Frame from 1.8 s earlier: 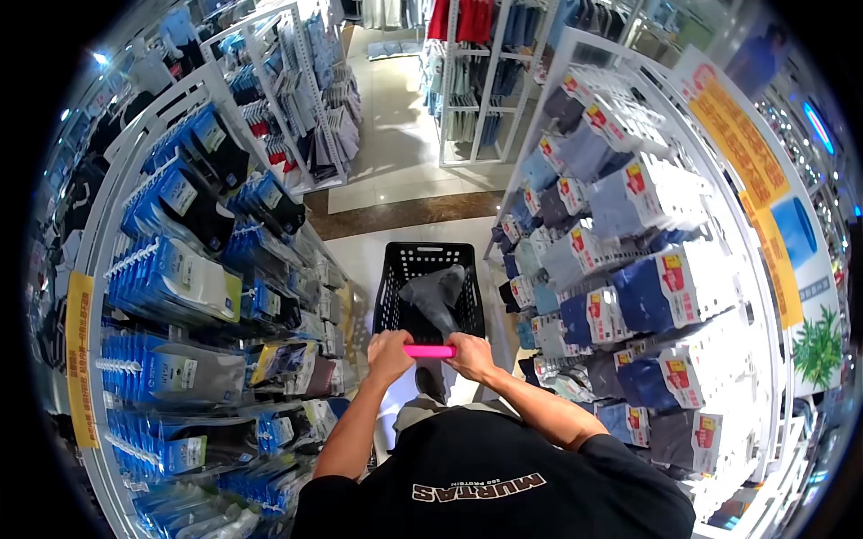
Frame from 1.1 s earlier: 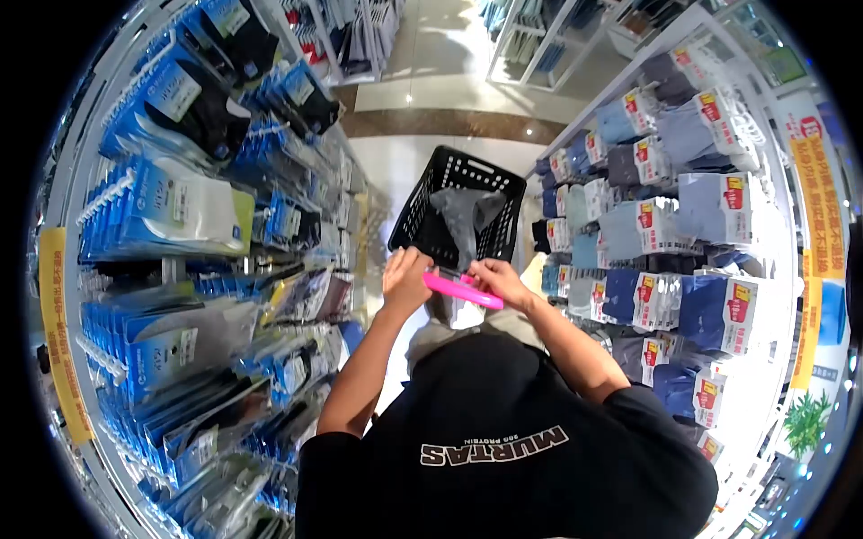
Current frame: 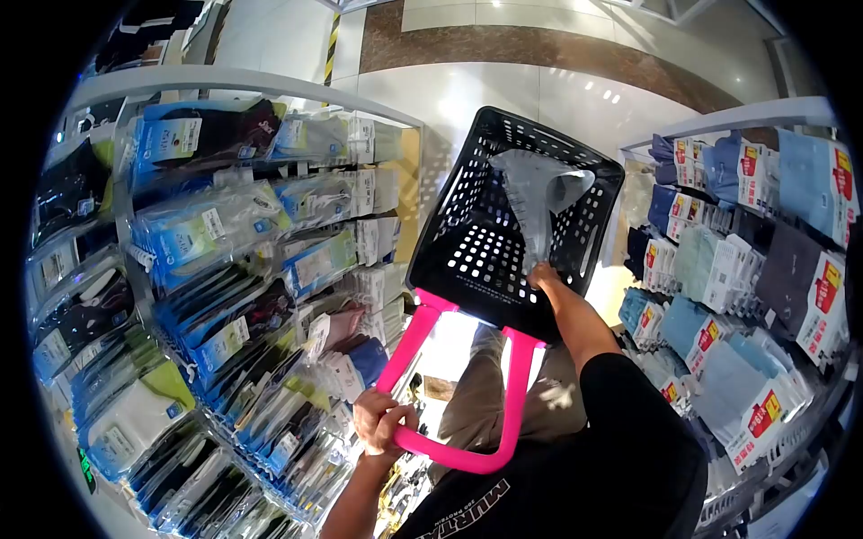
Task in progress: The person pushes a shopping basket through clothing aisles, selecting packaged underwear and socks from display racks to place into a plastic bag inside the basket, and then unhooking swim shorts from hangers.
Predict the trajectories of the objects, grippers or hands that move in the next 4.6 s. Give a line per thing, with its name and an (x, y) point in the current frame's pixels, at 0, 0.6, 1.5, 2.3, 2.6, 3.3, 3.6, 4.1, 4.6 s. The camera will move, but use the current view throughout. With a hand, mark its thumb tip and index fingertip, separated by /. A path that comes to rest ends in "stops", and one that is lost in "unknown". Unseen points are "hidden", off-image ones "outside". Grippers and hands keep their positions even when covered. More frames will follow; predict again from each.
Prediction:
black shopping basket with pink handle: (512, 225) (530, 300) (573, 307) (573, 237) (583, 177) (558, 115) stops
translucent plastic bag: (535, 205) (507, 264) outside (580, 536) (628, 507) (655, 396) (611, 387) (620, 396) (604, 418)
left hand: (408, 405)/(405, 408) (442, 466)/(435, 452) (524, 449)/(512, 428) (572, 352)/(572, 324) (586, 309)/(599, 270) (627, 424)/(620, 416) (631, 366)/(622, 358) (605, 395)/(686, 362) (645, 363)/(659, 361)
right hand: (530, 274)/(536, 271) (551, 301)/(549, 285) outside outside outside/(643, 528) (624, 478)/(651, 443) (641, 440)/(646, 425) (634, 435)/(639, 423) (650, 459)/(656, 446)

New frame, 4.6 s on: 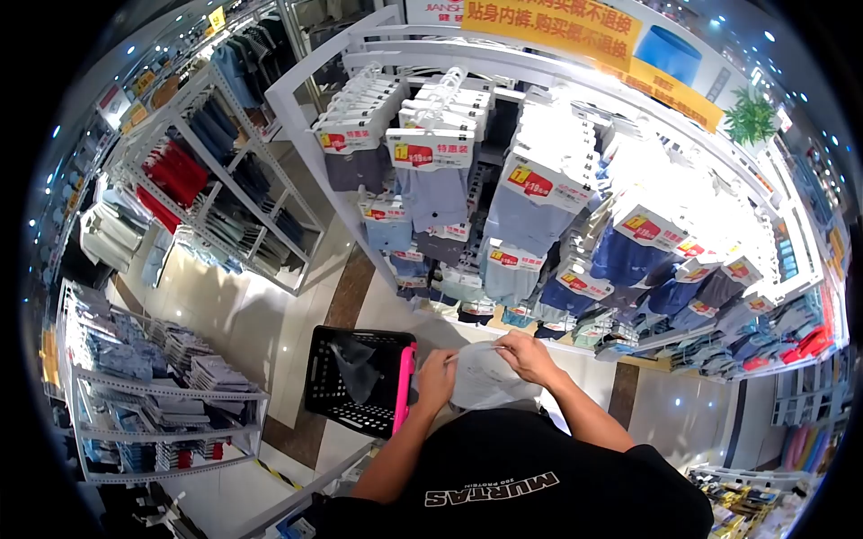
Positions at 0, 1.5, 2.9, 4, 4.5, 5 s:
black shopping basket with pink handle: (360, 380) (313, 365) (284, 348) stops
translucent plastic bag: (488, 376) (383, 369) (376, 297) (383, 317) (365, 307) (363, 304)
bunch of lavender-gray underwear packs: (433, 177) (433, 177) (433, 177) (425, 170) (415, 248) (413, 288)
left hand: (452, 362)/(454, 354) (335, 362)/(336, 354) (345, 305)/(346, 299) (356, 314)/(359, 312) (346, 293)/(351, 300) (357, 285)/(364, 294)
right hand: (501, 351)/(498, 347) (408, 377)/(413, 373) (401, 282)/(405, 273) (416, 159)/(438, 140) (403, 243)/(426, 192) (417, 273)/(425, 238)

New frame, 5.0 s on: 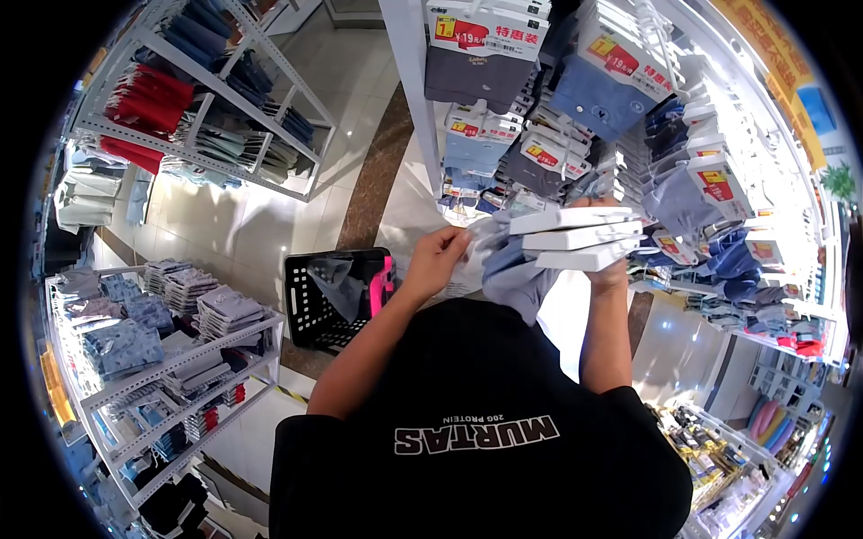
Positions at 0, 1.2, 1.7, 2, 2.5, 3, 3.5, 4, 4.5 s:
translucent plastic bag: (475, 260) (452, 264) (489, 268) (482, 249) (490, 263) (481, 252) (485, 253) (480, 249) (473, 242)
bunch of lavender-gray underwear packs: (550, 251) hidden hidden hidden hidden (464, 256) (481, 259) (466, 259) hidden
bunch of blue underwear packs: (610, 84) (610, 84) (610, 84) (610, 84) (610, 84) (610, 84) (597, 81) (624, 114) (554, 234)
left hand: (468, 235)/(472, 244) (505, 271)/(507, 266) (487, 272)/(489, 272) (484, 280)/(479, 269) (456, 230)/(469, 230) (455, 217)/(463, 222) (436, 224)/(446, 223) (443, 223)/(453, 225) (454, 209)/(466, 212)
right hand: (588, 253)/(587, 201) (480, 280)/(477, 264) (471, 262)/(470, 247) (464, 246)/(463, 224) (471, 266)/(481, 253) (579, 174)/(589, 148) (626, 68)/(651, 64) (642, 114)/(654, 88) (560, 252)/(573, 200)

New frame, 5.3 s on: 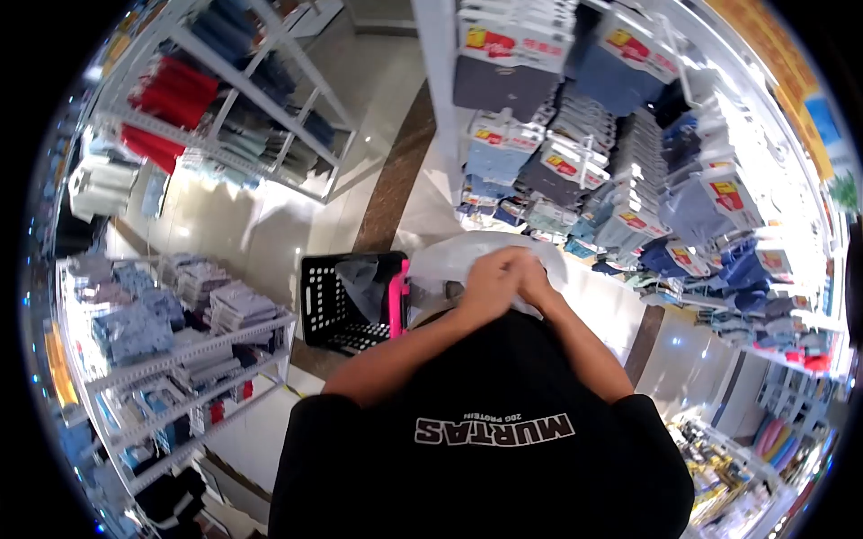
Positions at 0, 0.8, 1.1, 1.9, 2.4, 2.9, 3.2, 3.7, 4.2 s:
translucent plastic bag: (465, 267) (512, 271) (502, 268) (499, 269) (505, 274) (499, 276) (500, 277) (505, 274) (485, 265)
bunch of blue underwear packs: (624, 67) (624, 67) (622, 66) (618, 66) (626, 69) (618, 66) (628, 74) (637, 183) (554, 224)
left hand: (523, 258)/(524, 256) (487, 251)/(494, 255) (472, 246)/(482, 247) (471, 250)/(478, 247) (473, 253)/(483, 258) (468, 259)/(476, 257) (471, 258)/(478, 261) (476, 252)/(480, 254) (469, 231)/(480, 233)
right hand: (491, 282)/(496, 257) (660, 86)/(692, 93) (635, 59)/(669, 66) (625, 58)/(640, 60) (630, 60)/(669, 69) (630, 55)/(664, 58) (639, 63)/(657, 54) (666, 189)/(673, 150) (571, 236)/(577, 175)

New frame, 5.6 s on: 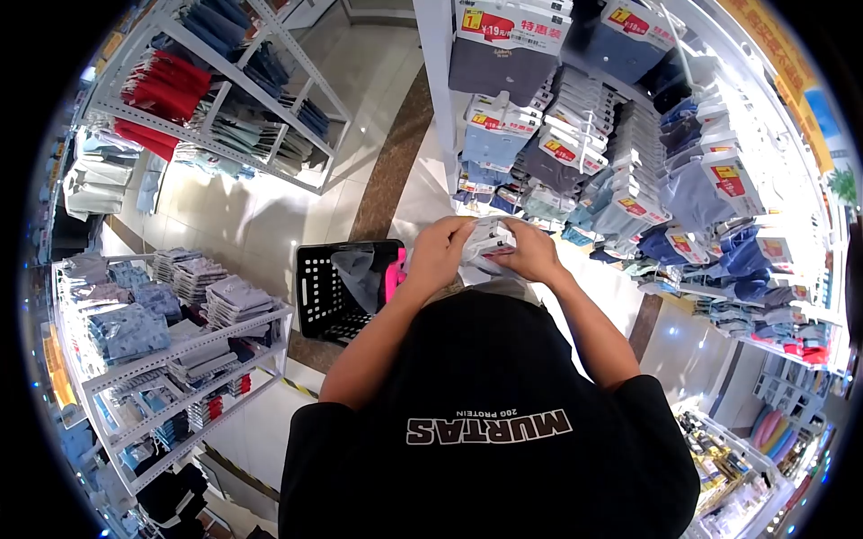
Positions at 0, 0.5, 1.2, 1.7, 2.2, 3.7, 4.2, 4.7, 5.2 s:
black shopping basket with pink handle: (351, 290) (351, 290) (351, 290) (351, 290) (351, 306) (478, 370) (463, 364) (444, 349) (438, 354)
translucent plastic bag: (483, 261) (524, 291) (475, 285) (270, 345) (446, 413) (597, 500) (498, 422) (446, 349) (426, 381)
translucent plastic bag: (356, 275) (356, 275) (356, 275) (356, 275) (356, 275) (356, 275) (356, 275) (356, 275) (429, 324)
bunch of blue underwear packs: (488, 243) (513, 255) (496, 267) (500, 299) (502, 317) (593, 465) (501, 381) (458, 340) (440, 361)
left hand: (468, 226)/(470, 221) (478, 240)/(477, 237) (483, 230)/(489, 230) (508, 242)/(509, 236) (401, 266)/(373, 265) (557, 420)/(554, 426) (560, 419)/(556, 428) (547, 418)/(549, 424) (540, 420)/(543, 425)
right hand: (494, 257)/(502, 223) (503, 263)/(508, 232) (538, 246)/(557, 201) (509, 255)/(517, 249) (521, 224)/(540, 226) (525, 362)/(529, 348) (509, 345)/(506, 343) (492, 327)/(493, 326) (446, 293)/(442, 292)

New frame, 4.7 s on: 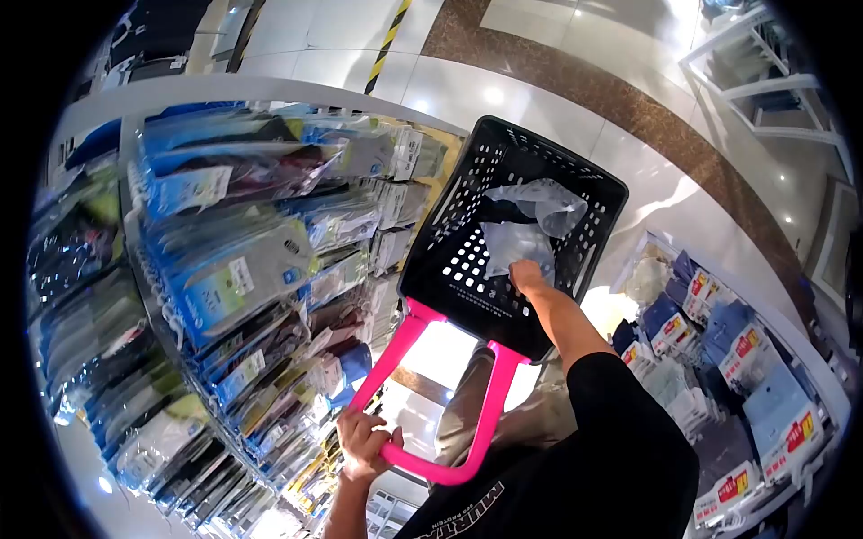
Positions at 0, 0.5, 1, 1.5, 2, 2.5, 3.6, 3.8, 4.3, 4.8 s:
black shopping basket with pink handle: (512, 239) (506, 232) (489, 257) (457, 240) (312, 257) (347, 297) stops
translucent plastic bag: (518, 251) (463, 221) (463, 221) (463, 221) hidden hidden hidden hidden hidden hidden
translucent plastic bag: (545, 205) (540, 200) (557, 177) (368, 229) outside (340, 417) (370, 358) (373, 375) stops
bunch of blue underwear packs: (519, 256) (491, 232) (491, 232) hidden hidden hidden hidden hidden hidden hidden
bunch of white socks in blue packs: (155, 442) (155, 442) (155, 442) (155, 442) (155, 442) (155, 442) (155, 442) (155, 442) (159, 453) (164, 491)
left hand: (395, 429)/(387, 438) (392, 424)/(384, 435) (402, 422)/(392, 415) (479, 342)/(466, 322) (443, 410)/(438, 381) (284, 469)/(295, 453) (330, 433)/(340, 429) (329, 443)/(340, 439) (338, 454)/(349, 450) (332, 449)/(344, 444)
right hand: (513, 276)/(514, 275) (567, 215)/(566, 207) (594, 176)/(593, 162) unknown

